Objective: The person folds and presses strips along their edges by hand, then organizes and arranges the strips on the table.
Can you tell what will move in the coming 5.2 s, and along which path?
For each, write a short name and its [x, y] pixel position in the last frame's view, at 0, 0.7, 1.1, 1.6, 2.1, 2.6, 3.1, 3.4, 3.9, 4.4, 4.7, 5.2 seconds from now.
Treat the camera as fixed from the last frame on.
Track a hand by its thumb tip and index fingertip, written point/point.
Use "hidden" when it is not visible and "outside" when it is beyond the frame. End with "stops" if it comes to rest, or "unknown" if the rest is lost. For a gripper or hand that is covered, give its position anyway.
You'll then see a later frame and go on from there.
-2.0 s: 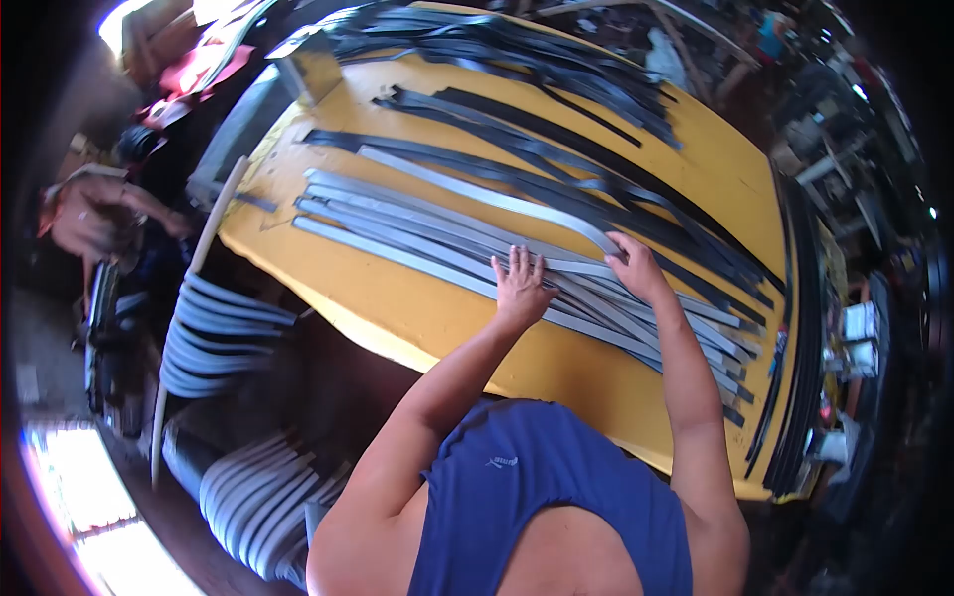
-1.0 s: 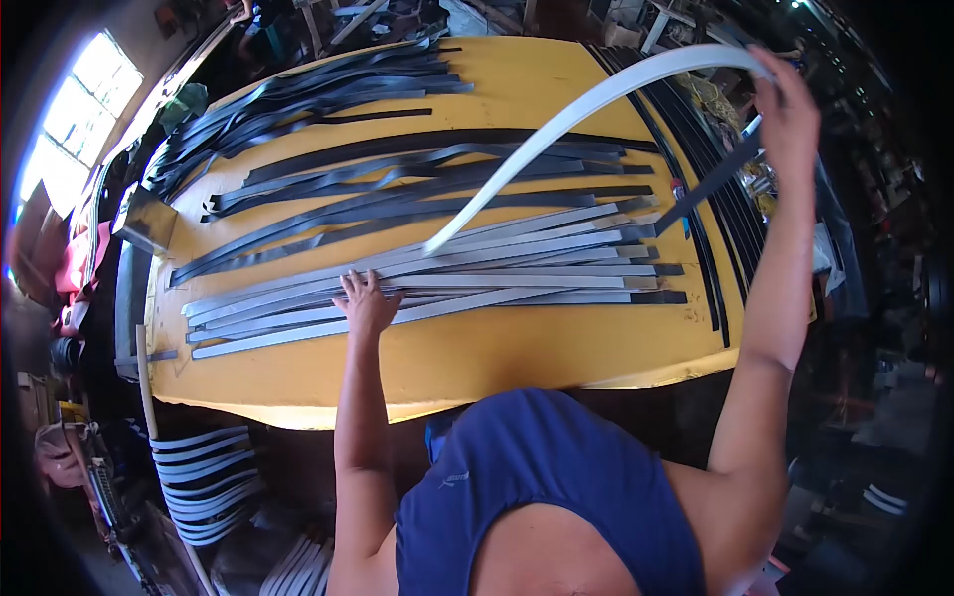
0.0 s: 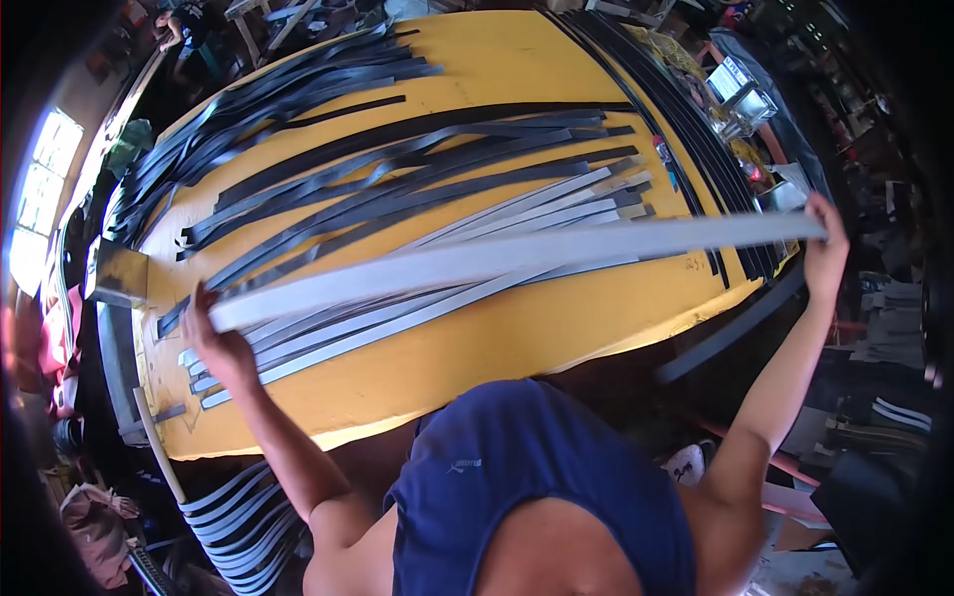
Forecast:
light gray strip: [499, 256] [457, 359] [441, 366] stops
left hand: [217, 318]/[203, 281] [266, 411]/[239, 410] [389, 400]/[353, 399] [411, 385]/[376, 377] [348, 375]/[309, 383] [314, 386]/[281, 391] [308, 391]/[281, 397] [337, 387]/[306, 393] [364, 381]/[334, 383] stops
right hand: [812, 214]/[813, 196] [643, 249]/[641, 219] [624, 221]/[624, 204] [628, 237]/[632, 223] [608, 319]/[608, 300] [596, 318]/[596, 301] [571, 265]/[574, 252] [532, 230]/[529, 215] [449, 201]/[442, 187] [478, 189]/[471, 174] [486, 189]/[484, 176] [558, 175]/[560, 159]

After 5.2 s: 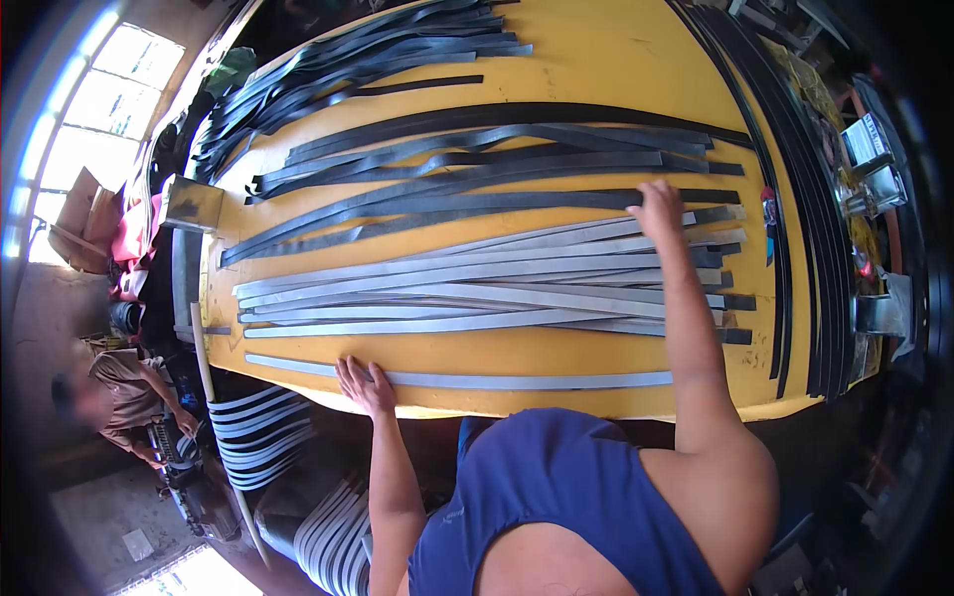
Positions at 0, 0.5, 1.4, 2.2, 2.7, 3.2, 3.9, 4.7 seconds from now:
dark blue-gray strip: [455, 213] [471, 203] [468, 204] [459, 206] [452, 205] [440, 200] [443, 192] [429, 192]
right hand: [630, 209]/[638, 190] [659, 177]/[657, 183] [614, 174]/[611, 175] [583, 184]/[590, 187] [588, 161]/[564, 185] [562, 152]/[554, 173] [595, 115]/[577, 116] [595, 103]/[574, 100]

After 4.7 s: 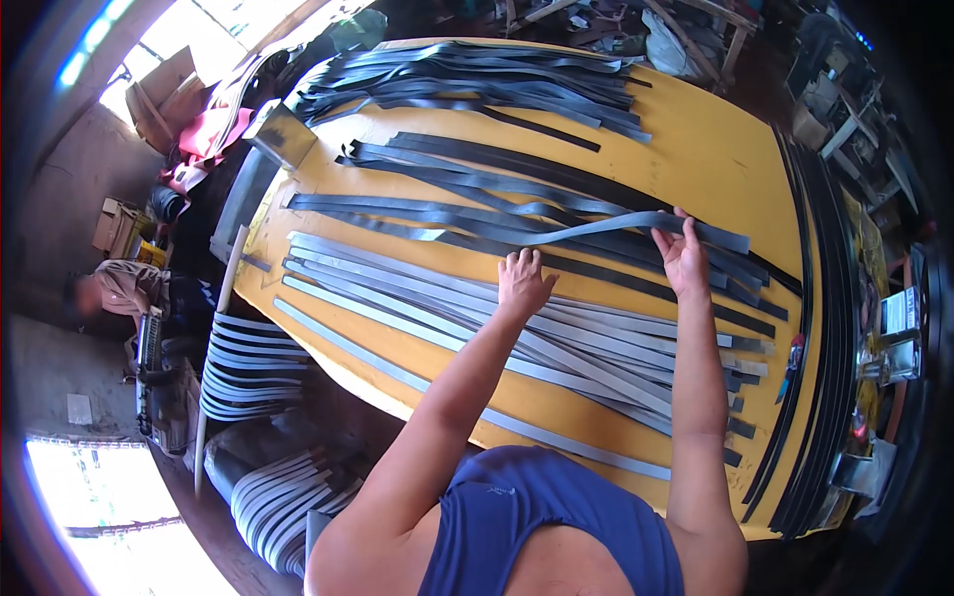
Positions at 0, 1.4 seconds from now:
dark blue-gray strip: [534, 238] [494, 238]
black strip: [566, 265] [516, 256]
left hand: [556, 276]/[536, 254] [449, 239]/[447, 227]
right hand: [694, 218]/[677, 208] [592, 303]/[595, 283]

